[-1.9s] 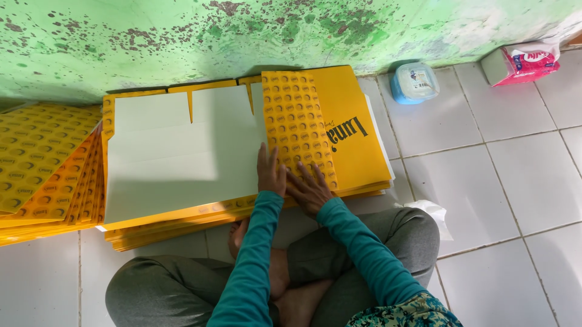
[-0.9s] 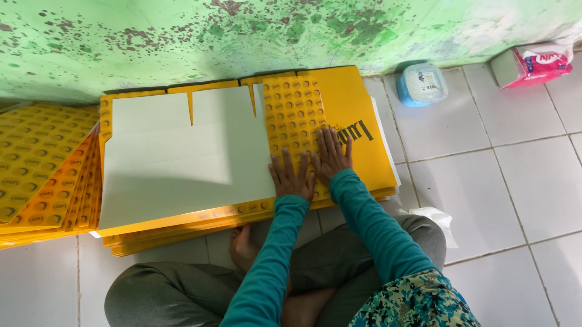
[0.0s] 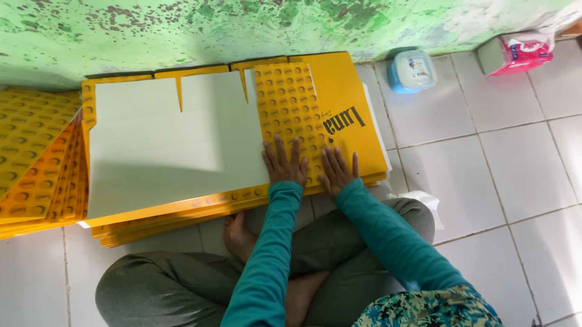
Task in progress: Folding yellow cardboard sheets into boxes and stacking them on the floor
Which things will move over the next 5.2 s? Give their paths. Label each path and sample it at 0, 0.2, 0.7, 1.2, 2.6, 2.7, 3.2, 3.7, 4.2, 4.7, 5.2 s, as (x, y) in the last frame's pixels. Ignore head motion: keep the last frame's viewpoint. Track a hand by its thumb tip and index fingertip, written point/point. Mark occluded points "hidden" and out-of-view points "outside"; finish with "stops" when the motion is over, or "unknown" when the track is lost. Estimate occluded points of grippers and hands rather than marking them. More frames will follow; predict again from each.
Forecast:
yellow cardboard box sheet: (220, 137) (221, 137) (219, 137) (217, 137) (217, 143) (221, 140) (235, 131) (238, 135) (243, 131) (243, 128) (244, 135)
left hand: (306, 157)/(297, 137) (308, 158)/(298, 138) (297, 158)/(290, 139) (150, 191)/(119, 187) (170, 186)/(163, 182) (176, 187)/(166, 180) (242, 195)/(227, 164) (248, 193)/(232, 165) (228, 178)/(211, 162) (217, 125)/(190, 115) (239, 177)/(215, 159)
right hand: (319, 176)/(321, 153) (319, 193)/(327, 166) (285, 172)/(286, 149) (277, 184)/(270, 164) (208, 222)/(194, 208) (208, 221)/(196, 206) (221, 224)/(220, 213) (253, 219)/(244, 214) (248, 209)/(237, 194) (247, 208)/(238, 192) (249, 212)/(240, 193)

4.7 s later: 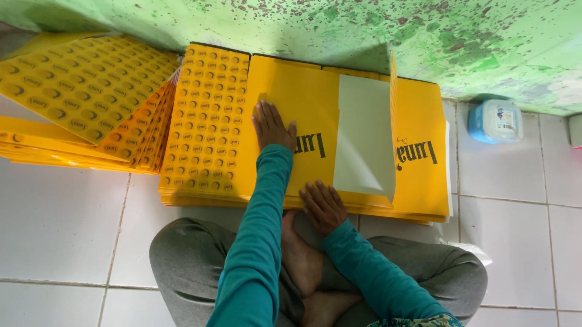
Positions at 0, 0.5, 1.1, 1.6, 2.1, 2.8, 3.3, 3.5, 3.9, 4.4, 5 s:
left hand: (295, 121)/(272, 104) (302, 177)/(287, 153) (304, 176)/(293, 153) (343, 177)/(340, 154) (328, 180)/(332, 160) (320, 190)/(322, 168) (280, 183)/(269, 160) (284, 182)/(268, 160) (341, 190)/(335, 167) (346, 197)/(347, 174) (346, 196)/(347, 174)
right hand: (303, 209)/(301, 192) (305, 214)/(305, 193) (343, 209)/(338, 193) (345, 204)/(343, 198) (332, 190)/(334, 175) (333, 191)/(331, 173) (332, 196)/(331, 175) (332, 197)/(331, 174) (344, 191)/(347, 169) (363, 200)/(374, 176) (389, 217)/(390, 200)

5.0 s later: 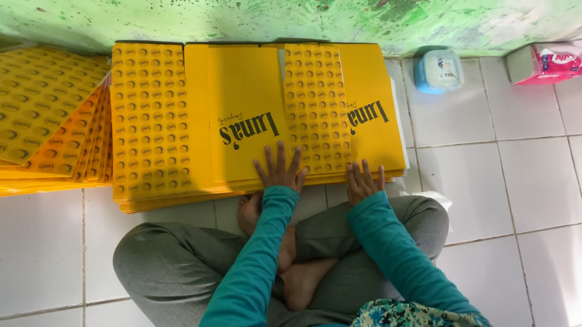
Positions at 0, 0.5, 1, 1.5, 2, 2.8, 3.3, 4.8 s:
yellow cardboard box sheet: (277, 113) (277, 113) (277, 112) (276, 114) (272, 115) (271, 135) (105, 142) outside
left hand: (305, 170)/(300, 148) (306, 169)/(301, 148) (306, 170)/(300, 148) (296, 168)/(295, 147) (235, 146)/(211, 132) (226, 191)/(212, 185) outside outside
right hand: (351, 182)/(348, 166) (318, 166)/(323, 143) (317, 157)/(331, 135) (299, 171)/(293, 151) (299, 174)/(291, 154) (337, 176)/(345, 161) (251, 168)/(245, 125) (81, 120)/(77, 102)

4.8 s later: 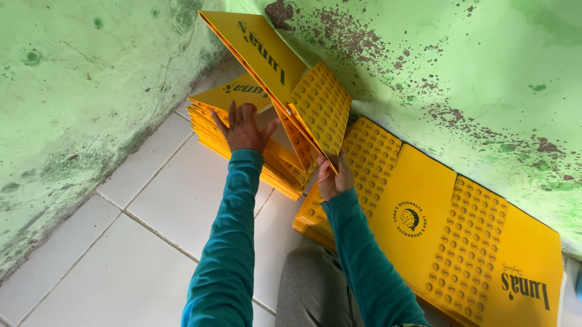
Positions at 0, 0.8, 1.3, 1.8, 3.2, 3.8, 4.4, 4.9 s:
yellow cardboard box sheet: (291, 86) (269, 123) (268, 119) (271, 122) (273, 116) stops
left hand: (275, 116)/(255, 113) (263, 154)/(240, 138) (261, 159)/(238, 139) (242, 146)/(223, 130) (262, 137)/(230, 123) (276, 130)/(232, 122) (328, 187)/(298, 170) (409, 286)/(416, 253)
right hand: (333, 156)/(337, 144) (286, 174)/(319, 159) (283, 190)/(287, 168) (280, 193)/(275, 175) (288, 180)/(296, 155) (293, 176)/(300, 151) (354, 215)/(355, 195) (472, 313)/(482, 291)

